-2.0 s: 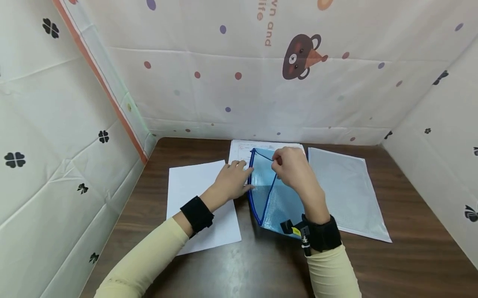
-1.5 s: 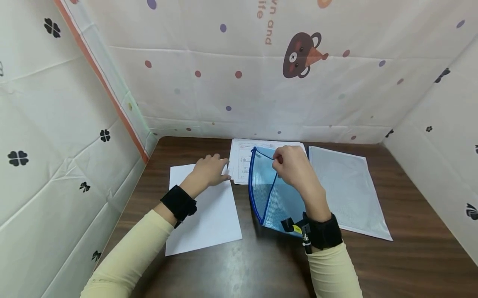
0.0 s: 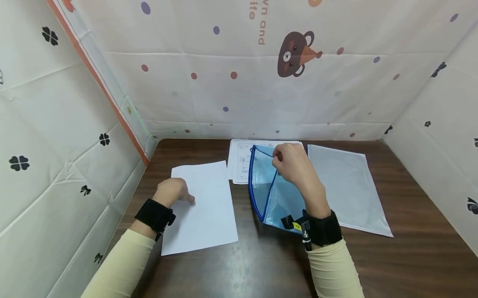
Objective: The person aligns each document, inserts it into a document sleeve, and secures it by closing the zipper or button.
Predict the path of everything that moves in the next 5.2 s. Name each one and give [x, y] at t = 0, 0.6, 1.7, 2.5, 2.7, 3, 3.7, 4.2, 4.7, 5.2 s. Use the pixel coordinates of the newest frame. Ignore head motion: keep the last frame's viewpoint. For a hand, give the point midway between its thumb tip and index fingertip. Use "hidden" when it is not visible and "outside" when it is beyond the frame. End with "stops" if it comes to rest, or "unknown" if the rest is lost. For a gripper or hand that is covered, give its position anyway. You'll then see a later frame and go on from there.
blank white paper sheet: [200, 206] [199, 205] [190, 175] [209, 161] [212, 161] [214, 164] [219, 169] [223, 176] [223, 174] [222, 180]
left hand: [185, 198] [183, 199] [166, 164] [183, 158] [186, 158] [188, 159] [193, 164] [196, 166] stops

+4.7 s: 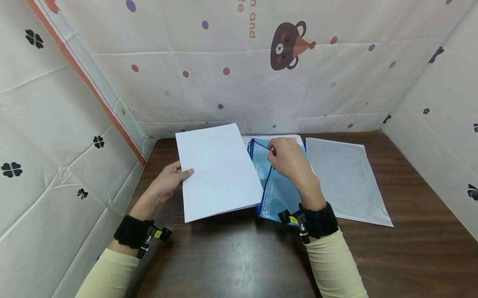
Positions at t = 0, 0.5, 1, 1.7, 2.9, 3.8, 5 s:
blue mesh zipper document sleeve: [281, 184] [281, 183] [281, 184] [286, 185] [282, 180] [274, 186] [273, 191]
blank white paper sheet: [218, 172] [218, 178] [222, 179] [226, 181] [231, 172] [235, 178] [242, 185]
left hand: [193, 166] [193, 168] [197, 171] [201, 174] [206, 164] [224, 172] [247, 174]
right hand: [270, 150] [270, 150] [268, 151] [270, 149] [261, 150] [250, 156] [243, 161]

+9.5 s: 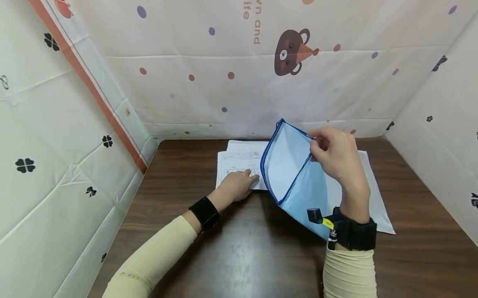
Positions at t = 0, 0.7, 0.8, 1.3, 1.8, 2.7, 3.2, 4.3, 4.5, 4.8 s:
blue mesh zipper document sleeve: [305, 183] [307, 183] [306, 183] [300, 182] [295, 184] [295, 187] [294, 186] [288, 186] stops
blank white paper sheet: [285, 165] [286, 164] [286, 164] [279, 167] [273, 173] [275, 179] [274, 177] hidden hidden hidden
sheet with printed technical drawing: [245, 166] [237, 155] [233, 150] [216, 136] [202, 119] [228, 156] [229, 156] [230, 172] [229, 171] [231, 166]
left hand: [255, 183] [220, 158] [215, 152] [199, 139] [190, 132] [213, 159] [212, 158] [212, 173] [213, 171] [214, 165]
right hand: [314, 136] [316, 136] [315, 137] [306, 138] [296, 141] [291, 143] [292, 142] [281, 145] [279, 146] [276, 151]

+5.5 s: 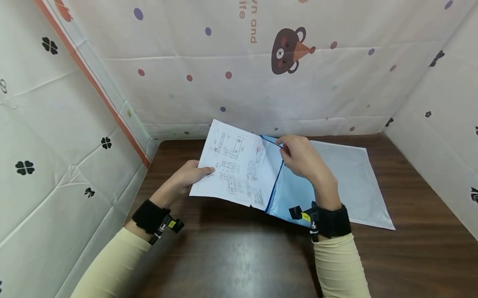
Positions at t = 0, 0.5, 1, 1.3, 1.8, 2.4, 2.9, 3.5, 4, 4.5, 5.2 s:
blue mesh zipper document sleeve: [291, 184] [291, 184] [287, 184] [286, 185] [283, 184] [280, 183] [281, 183] [278, 186] [273, 185] [281, 183] [260, 184]
sheet with printed technical drawing: [236, 166] [238, 168] [238, 167] [242, 170] [244, 168] [249, 168] [251, 167] [251, 172] [250, 169] [258, 167] [250, 184]
left hand: [214, 169] [219, 173] [223, 171] [231, 173] [237, 170] [250, 171] [252, 174] [254, 182] [257, 183] [257, 166] [226, 146]
right hand: [280, 147] [279, 147] [274, 148] [272, 149] [269, 148] [266, 148] [268, 146] [263, 148] [256, 151] [272, 140] [273, 147]

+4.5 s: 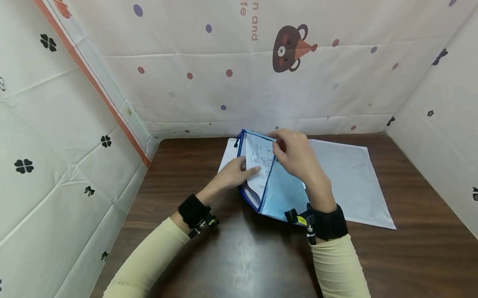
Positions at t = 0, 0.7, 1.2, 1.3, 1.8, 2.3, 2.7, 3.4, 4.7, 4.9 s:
blue mesh zipper document sleeve: [282, 182] [261, 183] [268, 185] [270, 180] [263, 163] [275, 160] [278, 159] [274, 166] [290, 165] [290, 163]
sheet with printed technical drawing: [258, 166] [250, 183] hidden hidden hidden hidden hidden hidden hidden hidden
left hand: [257, 165] [226, 145] [220, 143] [218, 139] [212, 131] [230, 141] [228, 139] [240, 153] [249, 151] [249, 151]
right hand: [273, 139] [274, 146] [296, 133] [310, 128] [326, 124] [334, 134] [336, 137] [244, 150] [247, 151] [251, 149]

